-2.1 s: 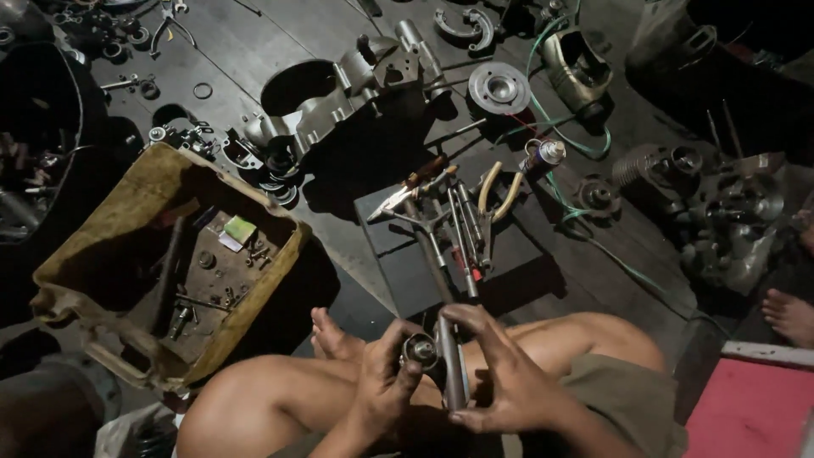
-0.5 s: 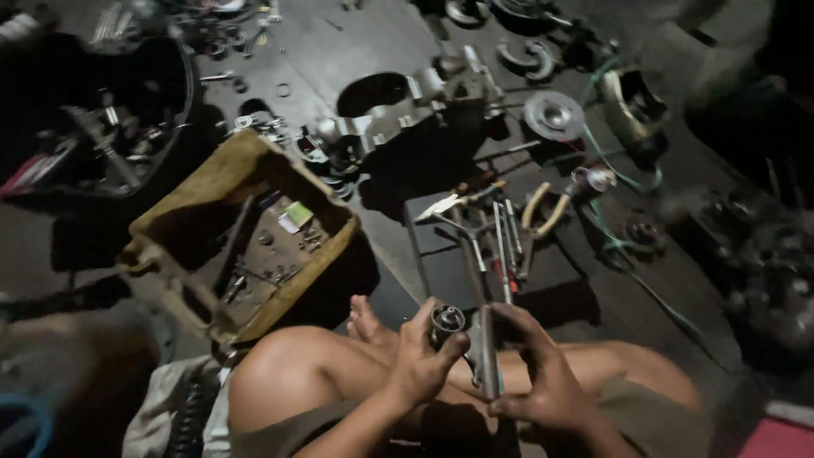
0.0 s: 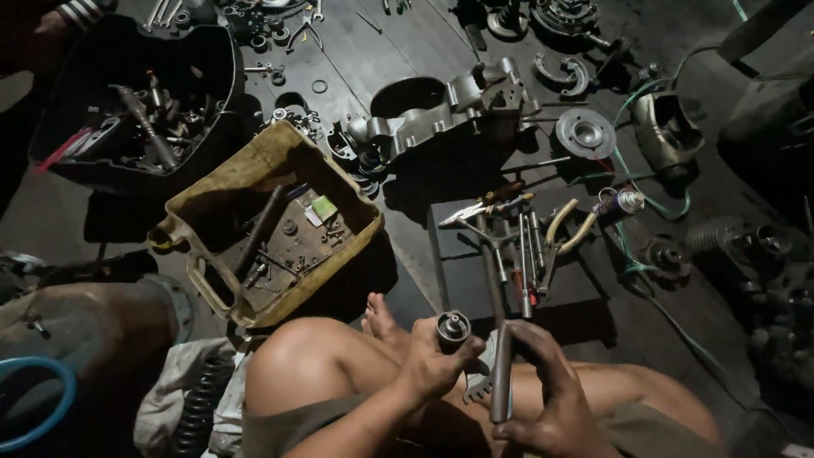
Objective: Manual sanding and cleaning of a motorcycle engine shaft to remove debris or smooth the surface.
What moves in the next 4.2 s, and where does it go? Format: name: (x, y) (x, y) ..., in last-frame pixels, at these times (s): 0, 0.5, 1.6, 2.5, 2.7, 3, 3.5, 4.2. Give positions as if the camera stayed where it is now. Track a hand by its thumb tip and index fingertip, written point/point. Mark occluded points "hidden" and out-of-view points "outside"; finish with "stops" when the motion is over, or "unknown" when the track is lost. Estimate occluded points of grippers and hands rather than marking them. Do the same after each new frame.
metal shaft with toothed sector gear: (454, 335) (465, 340) (476, 348) (486, 352) (481, 351) (488, 356) (488, 350) (504, 344)
long dark metal file: (501, 373) (497, 369) (498, 370) (500, 368) (498, 365) (500, 370) (515, 355) (525, 351)
left hand: (481, 341)/(469, 351) (487, 353)/(462, 357) (494, 362)/(480, 353) (493, 364)/(494, 333) (487, 362)/(496, 322) (496, 367)/(505, 318) (476, 340)/(506, 309) (492, 366)/(502, 338)
right hand: (494, 429)/(509, 331) (488, 424)/(499, 329) (489, 427)/(502, 326) (480, 415)/(508, 325) (477, 412)/(506, 323) (480, 419)/(501, 328) (494, 401)/(535, 311) (507, 407)/(546, 312)

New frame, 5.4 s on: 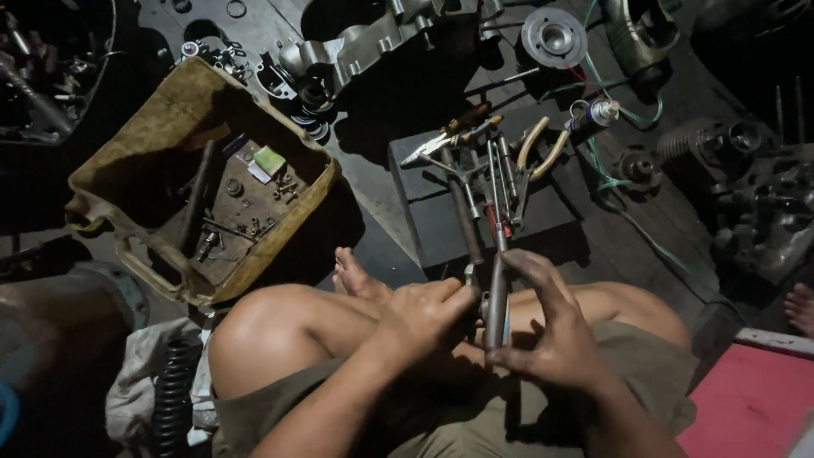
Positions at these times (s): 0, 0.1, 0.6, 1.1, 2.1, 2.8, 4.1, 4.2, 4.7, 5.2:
metal shaft with toothed sector gear: (476, 307) (478, 309) (485, 308) (482, 304) (484, 308) (491, 310) (489, 307) (491, 304) (493, 309) (482, 308)
long dark metal file: (497, 303) (497, 300) (523, 260) (503, 297) (511, 275) (529, 311) (513, 316) (514, 303) (517, 323) (504, 309)
left hand: (452, 311)/(467, 290) (452, 311)/(470, 290) (476, 318)/(474, 296) (468, 308)/(469, 292) (472, 315)/(474, 296) (489, 328)/(490, 307) (498, 328)/(483, 316) (494, 326)/(484, 312) (501, 326)/(490, 312) (493, 329)/(482, 309)
right hand: (486, 361)/(504, 259) (483, 355)/(501, 256) (503, 305)/(543, 216) (487, 351)/(500, 250) (496, 328)/(517, 234) (529, 373)/(531, 261) (501, 375)/(509, 267) (500, 344)/(523, 258) (509, 396)/(505, 270) (488, 368)/(505, 259)

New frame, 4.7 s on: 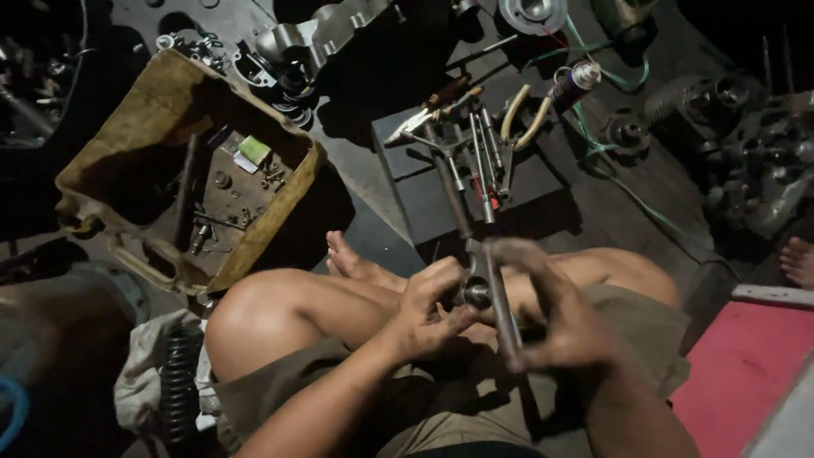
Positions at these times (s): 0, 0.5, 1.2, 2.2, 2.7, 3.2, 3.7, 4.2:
long dark metal file: (501, 305) (488, 292) (493, 299) (494, 292) (508, 270) (497, 292) (507, 288) (507, 299)
left hand: (483, 309)/(473, 296) (476, 312)/(466, 293) (477, 315)/(467, 292) (476, 303)/(468, 283) (461, 293)/(474, 273) (475, 305)/(479, 268) (476, 317)/(488, 276) (473, 307)/(483, 271)
right hand: (495, 377)/(488, 253) (474, 351)/(487, 243) (485, 369)/(487, 246) (479, 355)/(496, 236) (480, 334)/(524, 220) (484, 360)/(509, 241) (481, 336)/(492, 243) (505, 355)/(511, 256)

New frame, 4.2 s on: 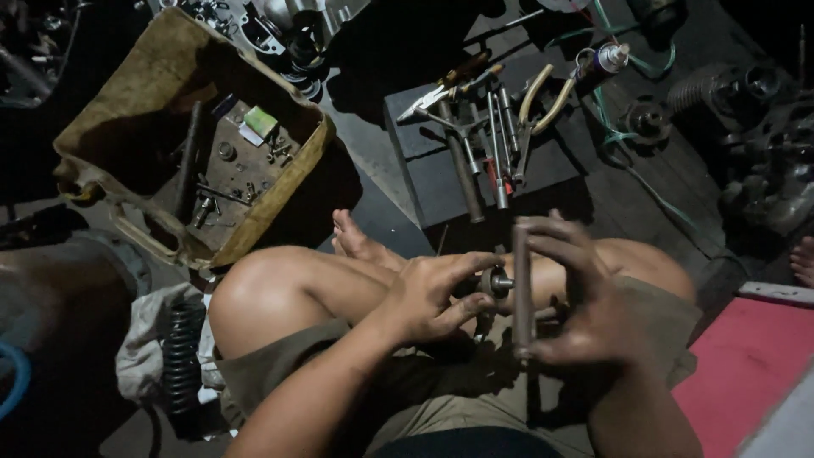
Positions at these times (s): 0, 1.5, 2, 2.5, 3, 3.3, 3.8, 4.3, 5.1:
metal shaft with toothed sector gear: (495, 284) (493, 288) (486, 281) (480, 279) (476, 277) stops
long dark metal file: (523, 289) (521, 283) (510, 275) (502, 280) (503, 279) (503, 265) (509, 271) (507, 269) (503, 290)
left hand: (487, 296)/(498, 259) (489, 304)/(499, 265) (484, 296)/(489, 266) (480, 294)/(466, 294) (481, 291)/(460, 296) (482, 287)/(464, 289) stops
right hand: (517, 346)/(530, 244) (516, 338)/(528, 236) (502, 333)/(507, 231) (495, 339)/(498, 238) (485, 332)/(498, 234) (490, 325)/(503, 220) (498, 326)/(503, 227) (493, 322)/(497, 226) (503, 351)/(489, 248)

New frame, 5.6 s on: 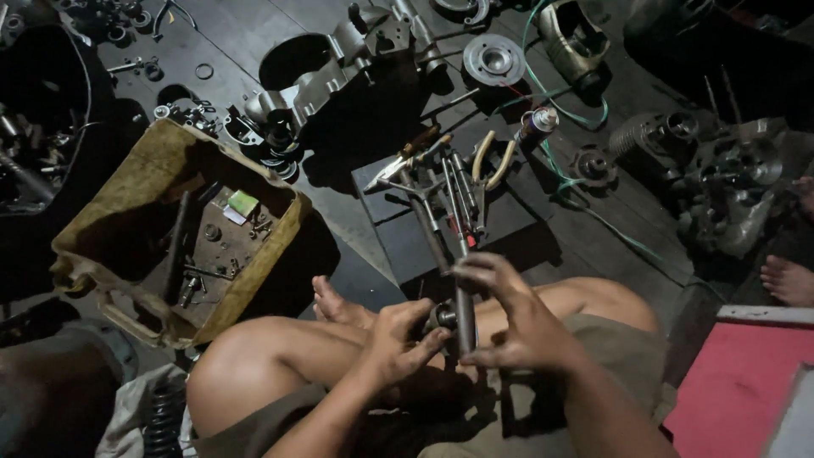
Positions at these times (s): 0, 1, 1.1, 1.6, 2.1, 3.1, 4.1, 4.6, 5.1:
metal shaft with toothed sector gear: (444, 316) (442, 316) (443, 315) (443, 317) (443, 319) (442, 320) (378, 263) (397, 267) (419, 273)
long dark metal file: (464, 313) (466, 326) (466, 317) (470, 333) (465, 317) (468, 319) (356, 287) (379, 279) (398, 291)
dark-handled screwdriver: (466, 188) (466, 188) (466, 188) (466, 188) (466, 188) (466, 188) (473, 192) (479, 188) (627, 183)
left hand: (448, 330)/(431, 332) (448, 332)/(432, 328) (449, 333)/(433, 325) (447, 333)/(435, 325) (449, 336)/(437, 326) (452, 335)/(430, 334) (375, 277)/(370, 266) (398, 266)/(400, 276) (417, 277)/(416, 297)
right hand: (463, 367)/(453, 274) (471, 383)/(451, 285) (466, 367)/(453, 273) (482, 392)/(455, 284) (458, 371)/(449, 274) (465, 378)/(454, 278) (466, 202)/(479, 193) (474, 185)/(485, 191) (638, 176)/(610, 156)

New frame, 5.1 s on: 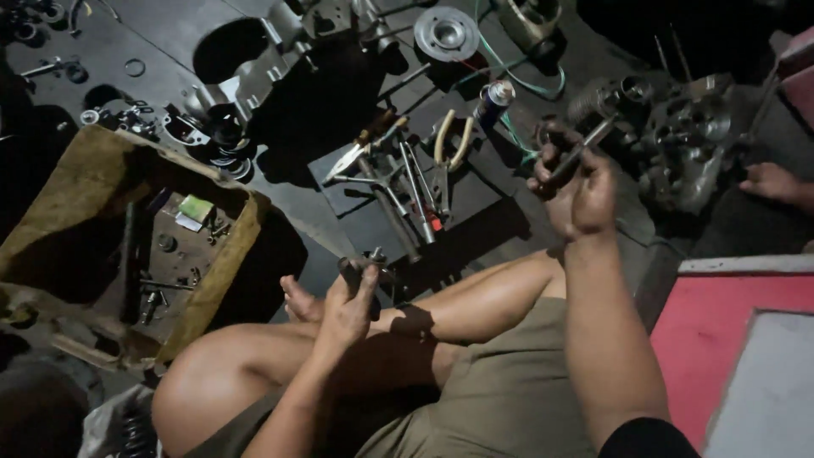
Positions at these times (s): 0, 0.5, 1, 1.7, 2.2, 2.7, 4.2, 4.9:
metal shaft with toothed sector gear: (378, 265) (384, 268) (382, 270) (381, 267) (377, 265) (363, 268) (376, 284) (377, 296)
long dark metal file: (357, 285) (362, 290) (363, 294) (361, 292) (357, 280) (348, 283) (363, 291) (391, 287)
dark-handled screwdriver: (575, 155) (576, 160) (584, 159) (605, 152) (669, 135) (667, 139) hidden hidden
left hand: (374, 269)/(377, 289) (380, 271)/(383, 300) (380, 272)/(382, 296) (378, 276)/(384, 280) (380, 276)/(364, 249) (370, 280)/(355, 244) (382, 293)/(373, 246) (390, 298)/(398, 291)
right hand: (584, 148)/(556, 129) (599, 147)/(557, 148) (606, 149)/(564, 136) (631, 147)/(596, 124) (672, 129)/(678, 117) (693, 124)/(696, 115) (390, 333)/(360, 266) (390, 342)/(382, 249)

